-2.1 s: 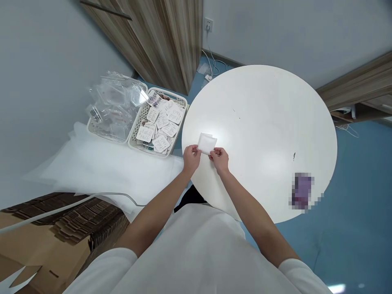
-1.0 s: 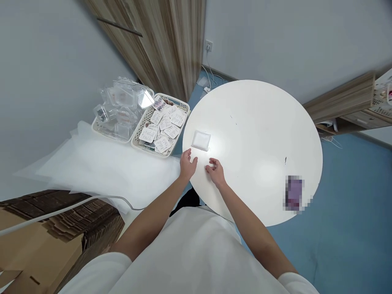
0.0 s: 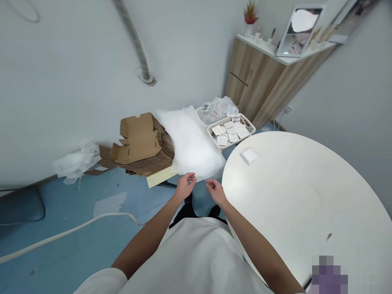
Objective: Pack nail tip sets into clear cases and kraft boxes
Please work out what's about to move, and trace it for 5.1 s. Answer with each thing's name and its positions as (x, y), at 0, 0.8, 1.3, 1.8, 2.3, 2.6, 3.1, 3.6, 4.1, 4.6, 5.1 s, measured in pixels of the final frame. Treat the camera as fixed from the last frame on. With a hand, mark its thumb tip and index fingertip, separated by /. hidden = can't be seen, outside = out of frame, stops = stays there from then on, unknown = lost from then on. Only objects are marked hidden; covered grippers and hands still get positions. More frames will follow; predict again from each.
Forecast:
kraft cardboard mailer box: (138, 140) (140, 142) (138, 141) (133, 138) (126, 134) (129, 135) (132, 134) (137, 131) (167, 141) (265, 203) (266, 223)
left hand: (196, 179)/(195, 175) (145, 160)/(146, 156) (139, 158)/(144, 159) (129, 154)/(137, 155) (124, 156)/(131, 154) (125, 158)/(131, 156) (120, 157)/(96, 150) (104, 154)/(101, 148) (136, 149)/(141, 137) (230, 186)/(235, 178) (248, 206)/(249, 198)
right hand: (207, 185)/(206, 182) (157, 151)/(157, 141) (156, 143)/(158, 144) (143, 159)/(150, 153) (128, 143)/(136, 125) (139, 140)/(142, 127) (145, 132)/(147, 120) (153, 134)/(161, 121) (188, 159)/(196, 147) (296, 249)/(292, 235) (287, 271)/(286, 260)

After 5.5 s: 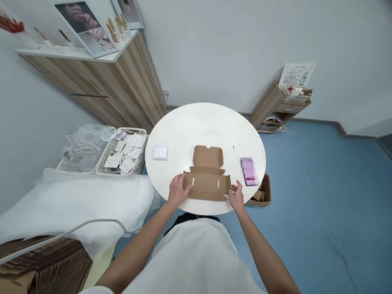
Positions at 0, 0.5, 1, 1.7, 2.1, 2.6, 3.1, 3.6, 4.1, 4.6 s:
kraft cardboard mailer box: (208, 177) (208, 176) (208, 175) (208, 175) (207, 176) (203, 179) (202, 178) (201, 178) (200, 179) (204, 177)
left hand: (192, 187)/(188, 177) (198, 201)/(201, 193) (200, 195)/(204, 171) (199, 191)/(203, 173) (198, 195)/(199, 175) (183, 189)/(181, 182) (179, 188)/(181, 184) (188, 191)/(186, 187) (185, 185)/(185, 184) (193, 188)/(188, 175)
right hand: (232, 191)/(237, 182) (220, 175)/(219, 167) (223, 173)/(217, 169) (214, 198)/(212, 174) (214, 196)/(212, 174) (210, 196)/(209, 175) (208, 198)/(207, 176) (205, 198)/(205, 177) (203, 206)/(204, 180) (209, 202)/(208, 178)

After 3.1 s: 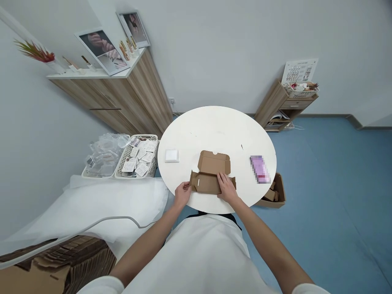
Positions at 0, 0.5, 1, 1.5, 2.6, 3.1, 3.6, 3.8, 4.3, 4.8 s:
kraft cardboard mailer box: (211, 176) (210, 177) (210, 178) (214, 175) (221, 171) (224, 170) (222, 170) (222, 170) (225, 169) (225, 169)
left hand: (190, 187)/(191, 184) (199, 189)/(197, 185) (196, 184)/(195, 183) (204, 186)/(198, 174) (219, 194)/(209, 170) (223, 194)/(211, 171) (223, 194)/(211, 171) (224, 194)/(212, 171) (219, 186)/(215, 179) (216, 190)/(211, 185)
right hand: (219, 195)/(216, 174) (216, 196)/(215, 175) (215, 203)/(214, 178) (221, 200)/(218, 176) (244, 177)/(241, 172) (244, 180)/(243, 172) (238, 181)/(236, 171) (238, 177)/(238, 172) (240, 178)/(239, 174) (243, 180)/(242, 175)

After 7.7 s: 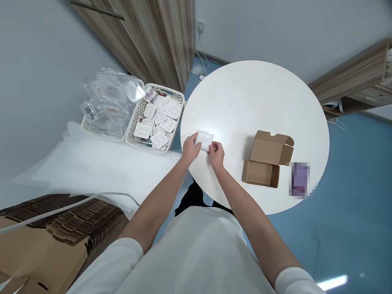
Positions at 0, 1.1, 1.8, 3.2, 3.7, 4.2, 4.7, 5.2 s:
white foam-wrapped nail case: (205, 141) (264, 174) (246, 182) (246, 182) (246, 182) hidden hidden hidden
kraft cardboard mailer box: (265, 163) (265, 163) (256, 172) (250, 175) (248, 185) (247, 184) (247, 180) (252, 184)
left hand: (200, 144)/(197, 134) (255, 179)/(254, 166) (235, 186)/(237, 178) (235, 178)/(238, 166) (231, 176)/(230, 176) (237, 176)/(234, 171) (232, 180)/(228, 172) (237, 193)/(238, 180)
right hand: (211, 146)/(211, 143) (268, 184)/(266, 179) (266, 194)/(265, 185) (267, 189)/(268, 173) (267, 202)/(264, 184) (267, 195)/(265, 182) (261, 192)/(266, 182) (261, 202)/(263, 190)

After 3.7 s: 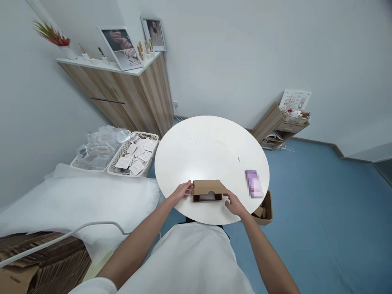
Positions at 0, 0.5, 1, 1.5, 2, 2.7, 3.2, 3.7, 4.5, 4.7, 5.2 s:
kraft cardboard mailer box: (208, 189) (208, 190) (210, 189) (211, 188) (212, 186) (212, 184) (210, 183) (208, 183) (210, 189) (211, 190) (219, 191)
left hand: (191, 182)/(194, 187) (199, 185)/(198, 183) (198, 191)/(195, 186) (199, 197)/(200, 187) (196, 185)/(199, 180) (198, 182)/(201, 179) (196, 182)/(196, 182) (195, 174)/(196, 179) (197, 188)/(197, 185) (199, 189)/(198, 190) (207, 198)/(205, 192)
right hand: (228, 203)/(222, 187) (223, 193)/(222, 186) (223, 197)/(227, 189) (222, 203)/(223, 193) (227, 190)/(224, 191) (229, 186)/(226, 180) (227, 183)/(224, 177) (224, 184)/(222, 181) (223, 198)/(224, 192) (224, 199)/(224, 195) (229, 203)/(233, 196)

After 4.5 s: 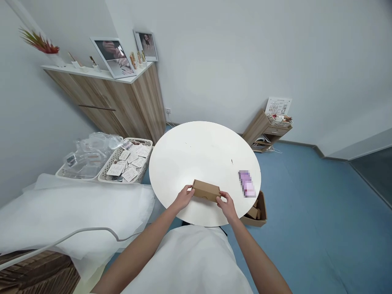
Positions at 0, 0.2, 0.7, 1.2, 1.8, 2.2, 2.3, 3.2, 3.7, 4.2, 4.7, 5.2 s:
kraft cardboard mailer box: (206, 190) (207, 192) (214, 193) (217, 193) (285, 201) (299, 199) (252, 208) (252, 208) hidden hidden hidden hidden
left hand: (194, 190)/(194, 187) (195, 190)/(194, 192) (204, 200)/(201, 194) (207, 196)/(204, 188) (279, 202)/(273, 191) (294, 205)/(288, 192) (291, 208)/(286, 198) (221, 216)/(218, 209) (182, 205)/(176, 199) (139, 195)/(135, 193) (126, 181)/(125, 175) (129, 179)/(128, 175)
right hand: (219, 198)/(219, 192) (220, 199)/(220, 195) (225, 203)/(229, 196) (231, 200)/(230, 193) (295, 214)/(295, 209) (302, 217)/(308, 212) (295, 220)/(297, 213) (238, 215)/(234, 211) (204, 196)/(200, 194) (159, 184)/(156, 181) (136, 177)/(129, 173) (136, 175)/(132, 174)

